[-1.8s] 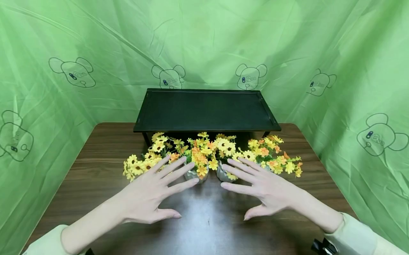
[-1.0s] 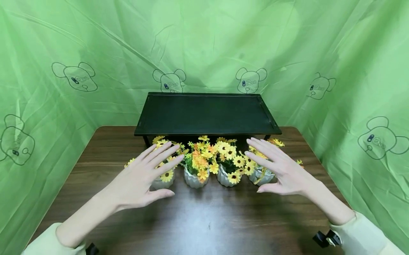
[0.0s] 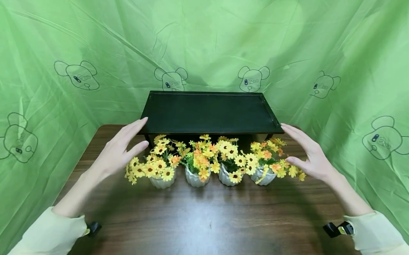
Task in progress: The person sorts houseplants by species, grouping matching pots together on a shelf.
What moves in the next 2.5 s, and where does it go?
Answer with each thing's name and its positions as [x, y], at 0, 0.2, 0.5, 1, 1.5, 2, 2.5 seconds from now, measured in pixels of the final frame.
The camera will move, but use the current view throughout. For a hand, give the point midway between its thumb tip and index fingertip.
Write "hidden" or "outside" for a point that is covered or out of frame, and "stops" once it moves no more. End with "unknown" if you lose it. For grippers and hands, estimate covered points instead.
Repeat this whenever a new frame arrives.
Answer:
left hand: [144, 131] [140, 125] [134, 119] [133, 122] [135, 122] stops
right hand: [285, 144] [291, 140] [297, 136] [300, 140] [299, 146] [291, 155] [281, 167]

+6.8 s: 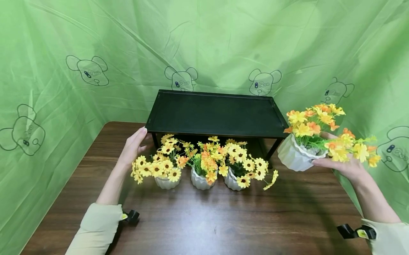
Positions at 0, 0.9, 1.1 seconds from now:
white pot of orange and yellow flowers: [310, 140] [276, 103] hidden
right hand: [318, 146] [280, 116] unknown

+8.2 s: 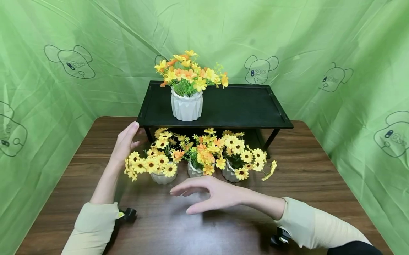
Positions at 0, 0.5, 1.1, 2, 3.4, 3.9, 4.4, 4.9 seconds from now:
white pot of orange and yellow flowers: [201, 157] [201, 157] [201, 157] [201, 157] [204, 160] [209, 160] [217, 154] [231, 141]
right hand: [178, 203] [197, 204] [209, 186] [198, 177] [203, 168] [209, 170] [214, 163] [222, 151]

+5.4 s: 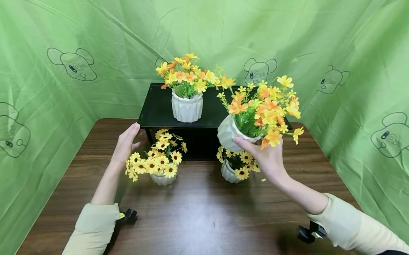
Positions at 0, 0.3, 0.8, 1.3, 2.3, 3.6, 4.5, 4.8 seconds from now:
white pot of orange and yellow flowers: [250, 119] [264, 106] [268, 93] [264, 86] [254, 87] [250, 90] stops
right hand: [243, 126] [256, 110] [259, 99] [258, 93] [250, 94] [247, 95] [256, 100] [266, 104]

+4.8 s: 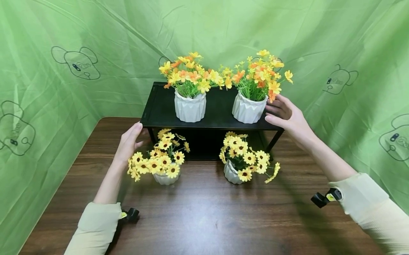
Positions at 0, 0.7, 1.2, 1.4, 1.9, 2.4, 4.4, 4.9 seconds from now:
right hand: [270, 104] [284, 116] [285, 129] [280, 137] [267, 151] [260, 159] unknown

